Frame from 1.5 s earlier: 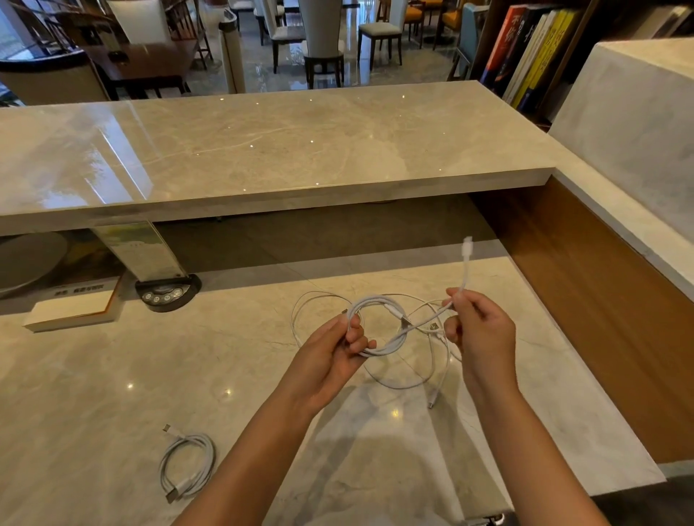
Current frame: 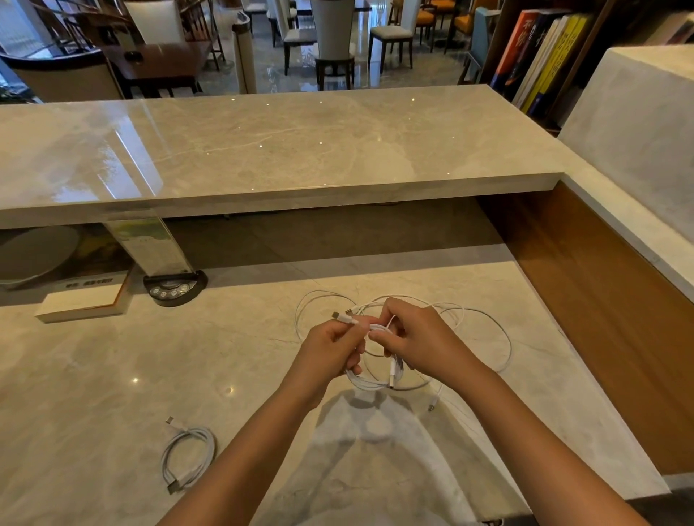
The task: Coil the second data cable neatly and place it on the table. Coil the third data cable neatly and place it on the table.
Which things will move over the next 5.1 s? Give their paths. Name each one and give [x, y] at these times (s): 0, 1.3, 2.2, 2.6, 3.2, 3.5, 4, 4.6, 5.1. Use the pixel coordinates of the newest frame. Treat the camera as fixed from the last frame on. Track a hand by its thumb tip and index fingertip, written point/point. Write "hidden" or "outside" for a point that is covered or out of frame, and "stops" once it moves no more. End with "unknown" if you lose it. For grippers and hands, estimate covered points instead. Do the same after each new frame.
white data cable: [374, 354] [342, 369] [153, 446] [165, 450] [185, 440] stops
white data cable: [418, 304] [418, 304] [418, 304] [418, 304] [418, 304] [418, 304] [400, 339] [392, 324] [380, 339]
left hand: [364, 323]/[380, 318] [321, 373]/[318, 349] [132, 457]/[151, 439] [156, 518]/[182, 452] [198, 446]/[206, 412] [324, 382]/[324, 372] [383, 373]/[385, 344] [385, 319]/[388, 311] [355, 334]/[370, 332]
right hand: [369, 336]/[380, 333] [354, 359]/[358, 367] [192, 434]/[202, 431] [209, 436]/[217, 439] [232, 421]/[239, 426] [380, 350]/[377, 343] [437, 339]/[431, 338] [389, 354]/[380, 336] [410, 311]/[408, 309]

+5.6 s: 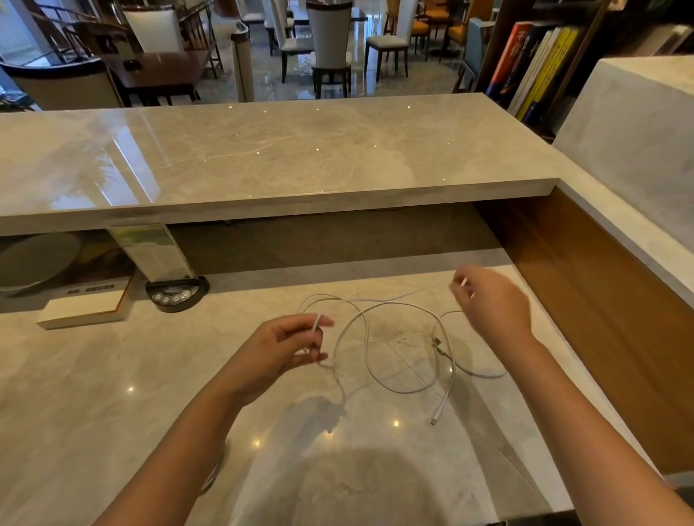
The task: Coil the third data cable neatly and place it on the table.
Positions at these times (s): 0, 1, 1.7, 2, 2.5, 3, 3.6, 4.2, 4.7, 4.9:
white data cable: [374, 331] [372, 342] [383, 342] [390, 347] [393, 339] [348, 323] [359, 335] [357, 349] [354, 349] [342, 347]
left hand: [318, 333]/[335, 325] [366, 335]/[381, 348] [363, 323]/[382, 332] [364, 330]/[381, 337] [362, 322]/[380, 333] [322, 291]/[338, 296] [322, 307]/[335, 317] [323, 327]/[336, 335] [318, 335]/[331, 343] [324, 336]/[337, 342]
right hand: [457, 279]/[457, 280] [382, 335]/[364, 322] [393, 315]/[386, 310] [407, 307]/[403, 311] [412, 300]/[408, 299] [367, 363]/[346, 383] [420, 317]/[437, 329] [386, 328]/[403, 330] [384, 311]/[375, 324] [372, 320]/[351, 318]

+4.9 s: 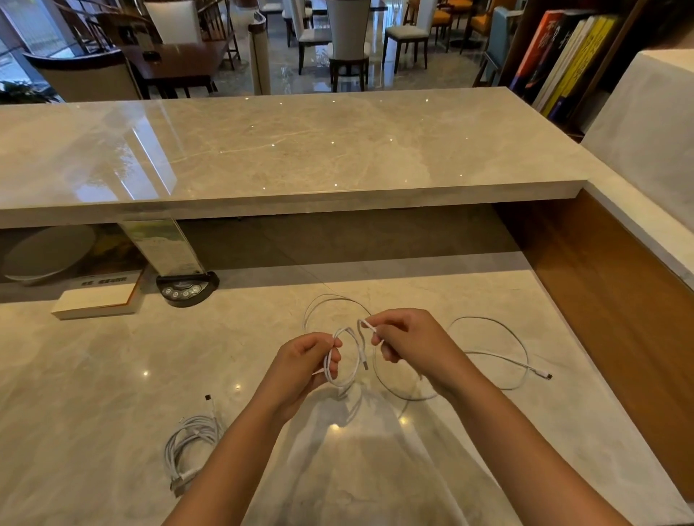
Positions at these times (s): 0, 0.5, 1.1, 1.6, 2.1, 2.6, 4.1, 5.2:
white data cable: [349, 358] [344, 347] [310, 333] [344, 365] [336, 362] [347, 354] [353, 336] [368, 353]
left hand: [332, 341]/[345, 348] [335, 332]/[354, 327] [286, 305]/[297, 310] [321, 339]/[328, 351] [323, 342]/[335, 353] [332, 336]/[347, 338] [329, 326]/[331, 321] [340, 336]/[351, 342]
right hand: [382, 327]/[360, 324] [349, 350]/[345, 340] [401, 390]/[394, 405] [390, 346]/[413, 348] [360, 329]/[340, 319] [336, 352]/[361, 327] [412, 344]/[399, 343] [485, 313]/[485, 322]

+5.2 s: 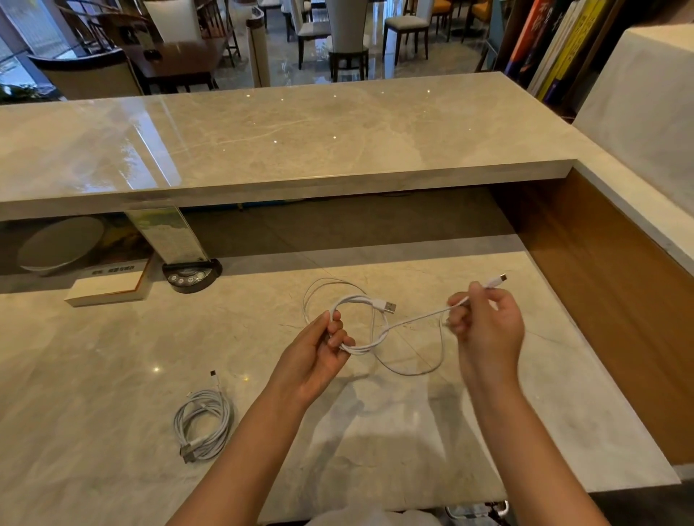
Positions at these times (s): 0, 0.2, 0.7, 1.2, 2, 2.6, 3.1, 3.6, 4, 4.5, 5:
white data cable: [360, 324] [367, 324] [382, 351] [375, 359] [390, 352] [394, 353] [381, 354] [380, 379] [375, 378] [365, 367] [373, 383]
left hand: [335, 311]/[344, 314] [340, 310]/[349, 314] [364, 319]/[371, 334] [362, 326]/[370, 337] [374, 338]/[386, 338] [375, 332]/[391, 341] [361, 331]/[378, 337] [362, 356]/[369, 366] [356, 356]/[370, 355] [355, 340]/[356, 340] [363, 355]/[356, 359]
right hand: [471, 284]/[470, 292] [462, 298]/[462, 287] [417, 342]/[398, 356] [375, 331]/[371, 324] [406, 293]/[408, 303] [409, 300]/[403, 306] [390, 322]/[380, 301] [379, 352]/[388, 362] [377, 355]/[381, 371] [369, 354]/[360, 340] [377, 364]/[376, 361]

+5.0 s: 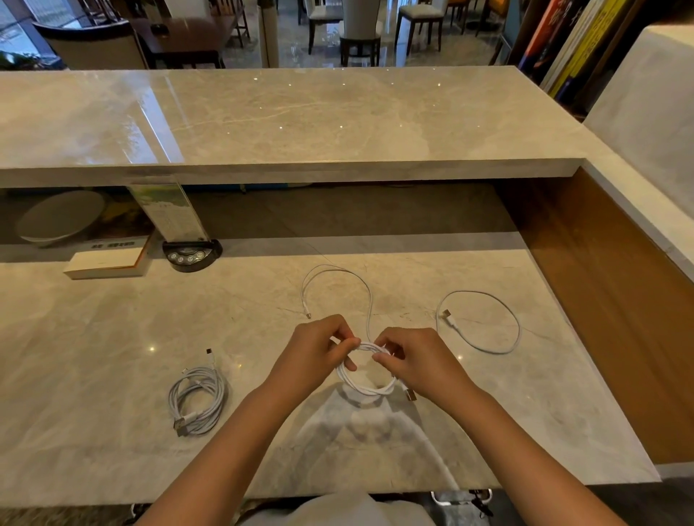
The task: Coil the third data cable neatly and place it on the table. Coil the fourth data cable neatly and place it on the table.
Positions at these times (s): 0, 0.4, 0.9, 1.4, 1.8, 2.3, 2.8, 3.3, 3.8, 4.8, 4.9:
white data cable: [367, 369] [358, 359] [372, 368] [354, 348] [300, 366] [189, 394] [189, 395] [189, 396] [191, 395] stops
white data cable: [436, 320] [436, 320] [436, 320] [436, 320] [436, 320] [436, 320] [436, 320] [436, 320] [436, 320] [399, 319] [397, 286]
left hand: [359, 340]/[351, 344] [353, 335]/[343, 333] [359, 346]/[353, 346] [342, 355]/[339, 341] [278, 395]/[284, 370] [164, 412]/[168, 395] [185, 441]/[198, 390] [186, 442]/[199, 387] [236, 374]/[235, 366] [390, 310]/[392, 318] [375, 272]/[381, 284]
right hand: [372, 350]/[371, 348] [368, 349]/[363, 335] [370, 346]/[364, 338] [362, 328]/[362, 333] [312, 351]/[310, 367] [207, 373]/[210, 379] [215, 388]/[220, 387] [213, 387]/[222, 389] [272, 369]/[276, 355] [408, 318]/[406, 319] [415, 295]/[411, 297]

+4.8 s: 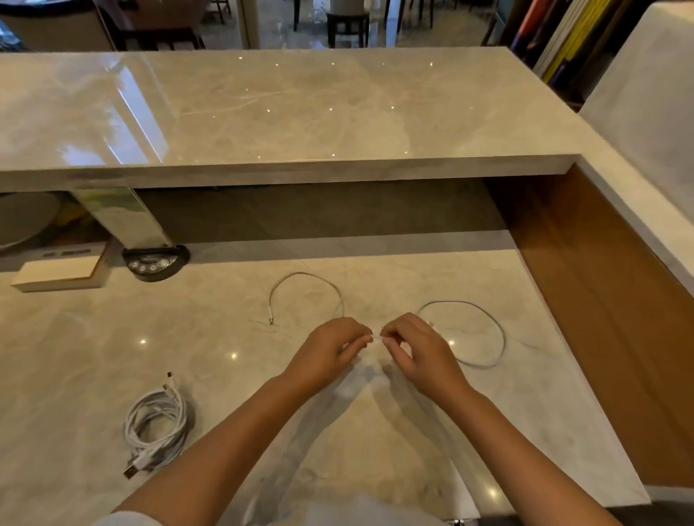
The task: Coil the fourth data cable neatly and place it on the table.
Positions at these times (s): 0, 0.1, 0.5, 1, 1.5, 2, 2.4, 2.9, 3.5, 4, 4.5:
white data cable: [380, 331] [377, 295] [367, 254] [365, 265] [381, 274] [347, 307] [364, 306] [341, 314] [351, 327] [372, 346] [353, 341]
left hand: [367, 328]/[369, 334] [348, 287]/[355, 300] [317, 214]/[334, 224] [306, 219]/[322, 228] [343, 278]/[331, 255] [327, 303]/[348, 322] [302, 311]/[321, 321] [278, 308]/[297, 302] [340, 318]/[359, 312] [349, 328]/[356, 349] [327, 305]/[350, 321]
right hand: [387, 335]/[385, 336] [394, 311]/[390, 312] [386, 342]/[383, 321] [393, 360]/[389, 365] [389, 316]/[382, 315] [366, 301]/[360, 274] [394, 274]/[397, 272] [416, 302]/[417, 301] [331, 314]/[346, 316] [363, 275]/[374, 292] [354, 320]/[340, 301]

